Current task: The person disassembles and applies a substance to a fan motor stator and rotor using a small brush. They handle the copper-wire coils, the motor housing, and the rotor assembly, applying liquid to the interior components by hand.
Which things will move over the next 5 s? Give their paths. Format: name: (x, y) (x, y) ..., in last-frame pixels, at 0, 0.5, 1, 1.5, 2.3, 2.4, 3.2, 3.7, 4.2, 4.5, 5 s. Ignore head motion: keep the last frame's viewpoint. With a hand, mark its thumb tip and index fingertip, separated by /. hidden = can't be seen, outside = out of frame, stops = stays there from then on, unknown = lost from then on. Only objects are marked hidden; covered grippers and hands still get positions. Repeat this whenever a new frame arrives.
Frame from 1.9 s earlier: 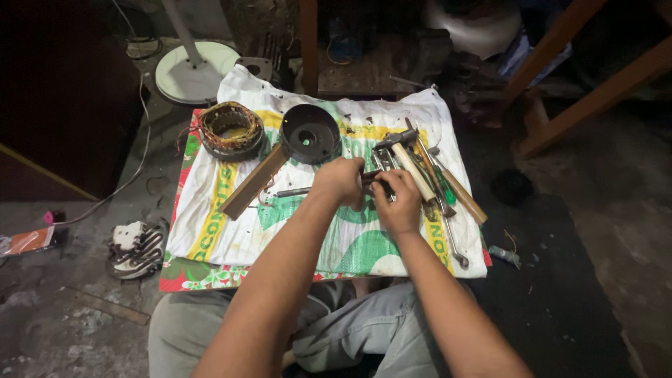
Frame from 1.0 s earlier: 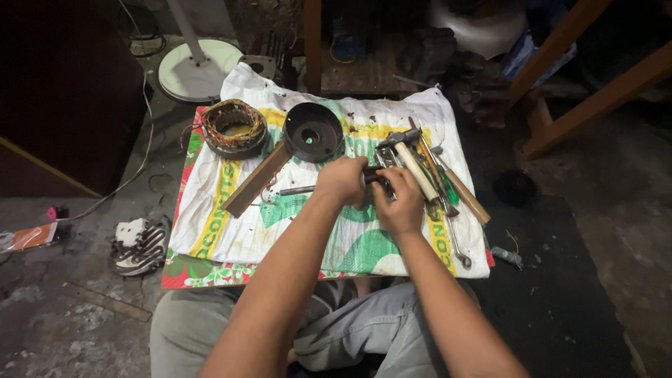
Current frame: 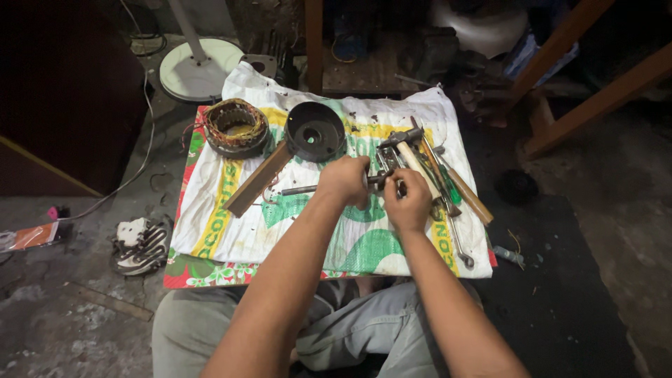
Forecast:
left hand: (358, 207)/(363, 176) (358, 206)/(363, 175) (360, 205)/(366, 174) (362, 206)/(367, 174) (360, 205)/(365, 174) (360, 206)/(365, 176) (359, 212)/(376, 167) stops
right hand: (389, 178)/(393, 176) (383, 184)/(391, 174) (384, 179)/(390, 176) (380, 186)/(383, 177) (383, 182)/(382, 172) (383, 181)/(383, 174) (387, 176)/(389, 171) (385, 177)/(387, 170) (387, 178)/(389, 170) (382, 183)/(383, 174) (373, 190)/(372, 182)

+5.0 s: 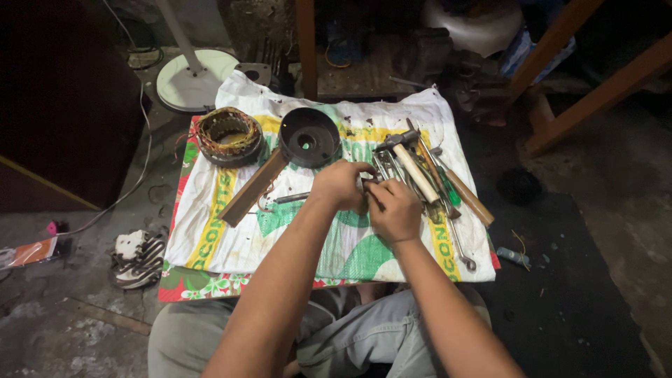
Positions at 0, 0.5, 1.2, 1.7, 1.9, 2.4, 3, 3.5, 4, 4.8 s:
right hand: (370, 194)/(369, 186) (379, 185)/(378, 173) (373, 189)/(374, 176) (370, 192)/(367, 184) (390, 179)/(392, 174) (387, 180)/(390, 170) (384, 182)/(384, 173) (378, 186)/(377, 177) (380, 188)/(377, 178) (382, 185)/(382, 174)

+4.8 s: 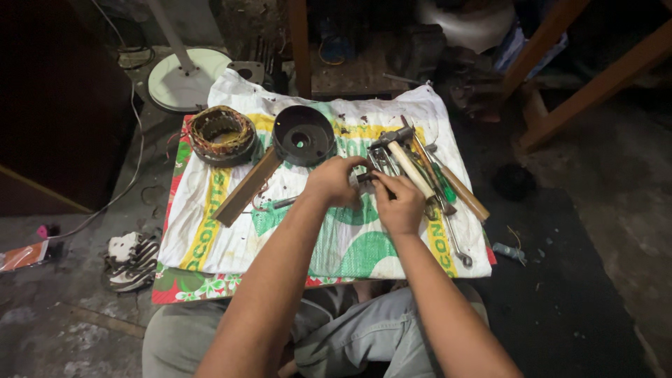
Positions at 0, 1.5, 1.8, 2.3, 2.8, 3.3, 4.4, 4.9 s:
right hand: (377, 183)/(377, 172) (384, 178)/(388, 172) (382, 178)/(385, 171) (382, 178)/(387, 172) (384, 178)/(389, 171) (383, 177)/(384, 171) (388, 175)/(392, 168) (380, 179)/(380, 171)

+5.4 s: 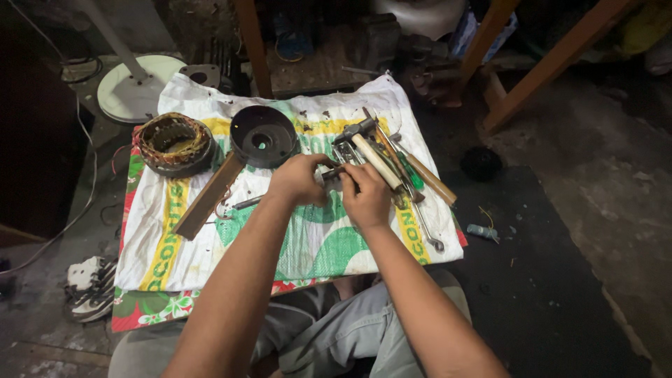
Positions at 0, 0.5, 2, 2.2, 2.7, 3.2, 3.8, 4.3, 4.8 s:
right hand: (344, 174)/(345, 166) (345, 173)/(344, 164) (357, 170)/(361, 168) (343, 173)/(350, 169) (338, 178)/(340, 171) (344, 175)/(345, 168) (347, 172)/(349, 166) (342, 175)/(344, 170) (341, 178)/(343, 174)

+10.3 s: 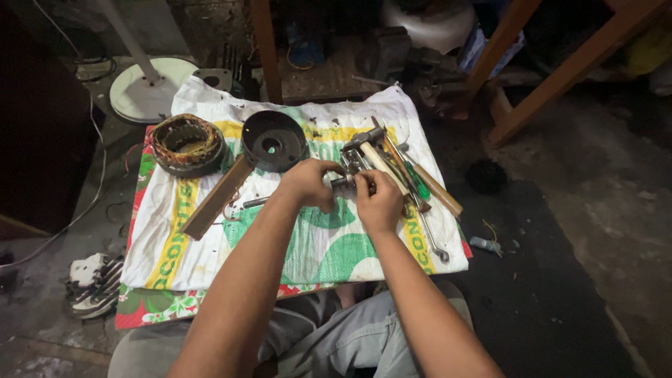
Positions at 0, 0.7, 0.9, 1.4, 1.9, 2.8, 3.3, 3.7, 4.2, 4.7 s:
metal motor rotor with shaft: (307, 188) (308, 188) (309, 187) (308, 188) (309, 190) (324, 161) (341, 149) (340, 167) stops
motor stator with copper coils: (188, 146) (188, 146) (188, 146) (188, 146) (188, 146) (188, 146) (188, 146) (188, 146) (195, 145) (263, 191)
left hand: (327, 209)/(342, 175) (328, 210)/(341, 175) (328, 208)/(340, 175) (327, 210)/(341, 176) (328, 209)/(341, 175) (348, 151)/(314, 141) (359, 134)/(328, 120) (228, 126)/(217, 102) (201, 166)/(195, 157) (248, 220)/(252, 207)
right hand: (359, 176)/(361, 175) (359, 176)/(363, 175) (352, 179)/(355, 178) (359, 175)/(362, 175) (359, 175)/(363, 175) (364, 175)/(368, 172) (367, 175)/(372, 172) (364, 176)/(370, 171) (360, 176)/(365, 170) (374, 170)/(379, 166)

